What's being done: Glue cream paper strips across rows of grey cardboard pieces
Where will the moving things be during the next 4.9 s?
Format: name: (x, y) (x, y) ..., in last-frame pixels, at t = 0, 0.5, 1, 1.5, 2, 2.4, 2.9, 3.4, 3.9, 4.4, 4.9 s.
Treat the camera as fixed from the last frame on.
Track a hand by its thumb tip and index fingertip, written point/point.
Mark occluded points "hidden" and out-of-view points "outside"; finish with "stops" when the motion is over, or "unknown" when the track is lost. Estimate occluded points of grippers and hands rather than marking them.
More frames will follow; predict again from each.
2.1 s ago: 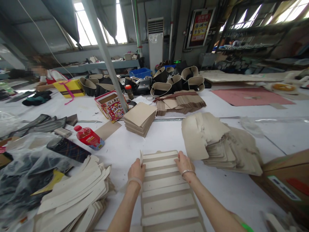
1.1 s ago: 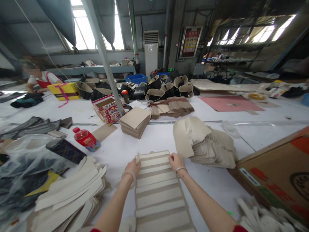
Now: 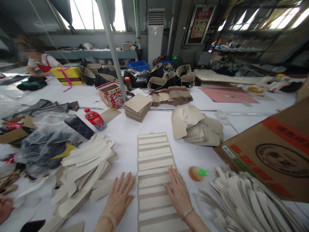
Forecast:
left hand: (128, 191)/(131, 175) (148, 170)/(149, 158) (153, 163)/(151, 153) (153, 171)/(154, 160) (156, 188)/(156, 174) (158, 210)/(157, 192) outside/(164, 229) (152, 193)/(152, 180) (149, 142)/(147, 135) (150, 145)/(147, 137) (152, 175)/(153, 164)
right hand: (168, 185)/(169, 170) (163, 165)/(166, 155) (159, 159)/(162, 149) (159, 170)/(162, 158) (162, 185)/(165, 170) (166, 207)/(167, 188) outside/(172, 228) (166, 188)/(168, 173) (153, 140)/(155, 132) (157, 145)/(161, 137) (158, 176)/(159, 165)

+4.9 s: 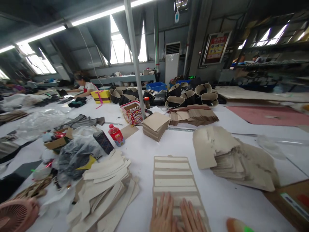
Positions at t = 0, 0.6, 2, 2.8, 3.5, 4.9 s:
grey cardboard pieces with cream strips: (176, 197) (176, 197) outside outside outside outside
left hand: (171, 215)/(173, 198) outside unknown
right hand: (180, 219)/(180, 203) outside unknown

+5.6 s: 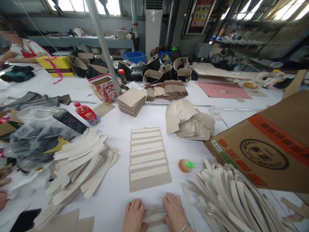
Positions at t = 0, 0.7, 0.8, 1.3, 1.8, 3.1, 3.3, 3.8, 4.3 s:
grey cardboard pieces with cream strips: (154, 209) (150, 168) (150, 172) (150, 180) (149, 158) (150, 152) (150, 151) (147, 156) (146, 139)
left hand: (143, 228)/(146, 214) (141, 180)/(143, 174) (141, 186)/(143, 180) (140, 189)/(143, 177) (141, 163)/(142, 155) (145, 154)/(145, 149) (147, 152)/(146, 146) (142, 156)/(143, 147) (142, 134)/(141, 130)
right hand: (167, 219)/(163, 207) (157, 173)/(156, 167) (158, 179)/(157, 173) (162, 182)/(157, 175) (156, 158)/(154, 151) (156, 156)/(158, 150) (155, 153)/(157, 147) (153, 154)/(153, 148) (150, 134)/(151, 129)

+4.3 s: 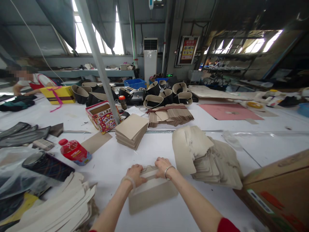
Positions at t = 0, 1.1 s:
grey cardboard pieces with cream strips: (152, 189) (156, 215)
left hand: (146, 181)/(144, 173) (143, 224)/(136, 203)
right hand: (156, 179)/(157, 169) (173, 218)/(175, 190)

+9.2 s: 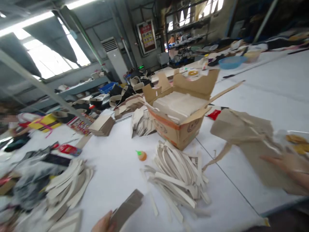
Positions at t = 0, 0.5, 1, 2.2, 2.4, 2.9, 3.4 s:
few plain grey cardboard pieces: hidden (101, 229) outside outside outside outside outside
stack of plain grey cardboard pieces: hidden hidden hidden (102, 228) outside outside outside

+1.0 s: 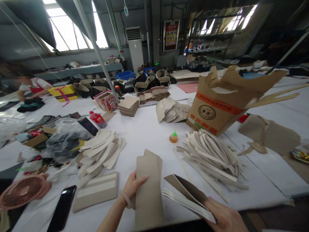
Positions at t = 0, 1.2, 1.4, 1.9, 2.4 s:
few plain grey cardboard pieces: (149, 190) (151, 185) (151, 189) (162, 197) (167, 221)
stack of plain grey cardboard pieces: hidden (154, 182) (155, 187) (164, 193) (168, 217)
left hand: (147, 176)/(147, 172) (157, 193)/(153, 181) (152, 196)/(152, 186) (166, 205)/(162, 193) (169, 231)/(166, 216)

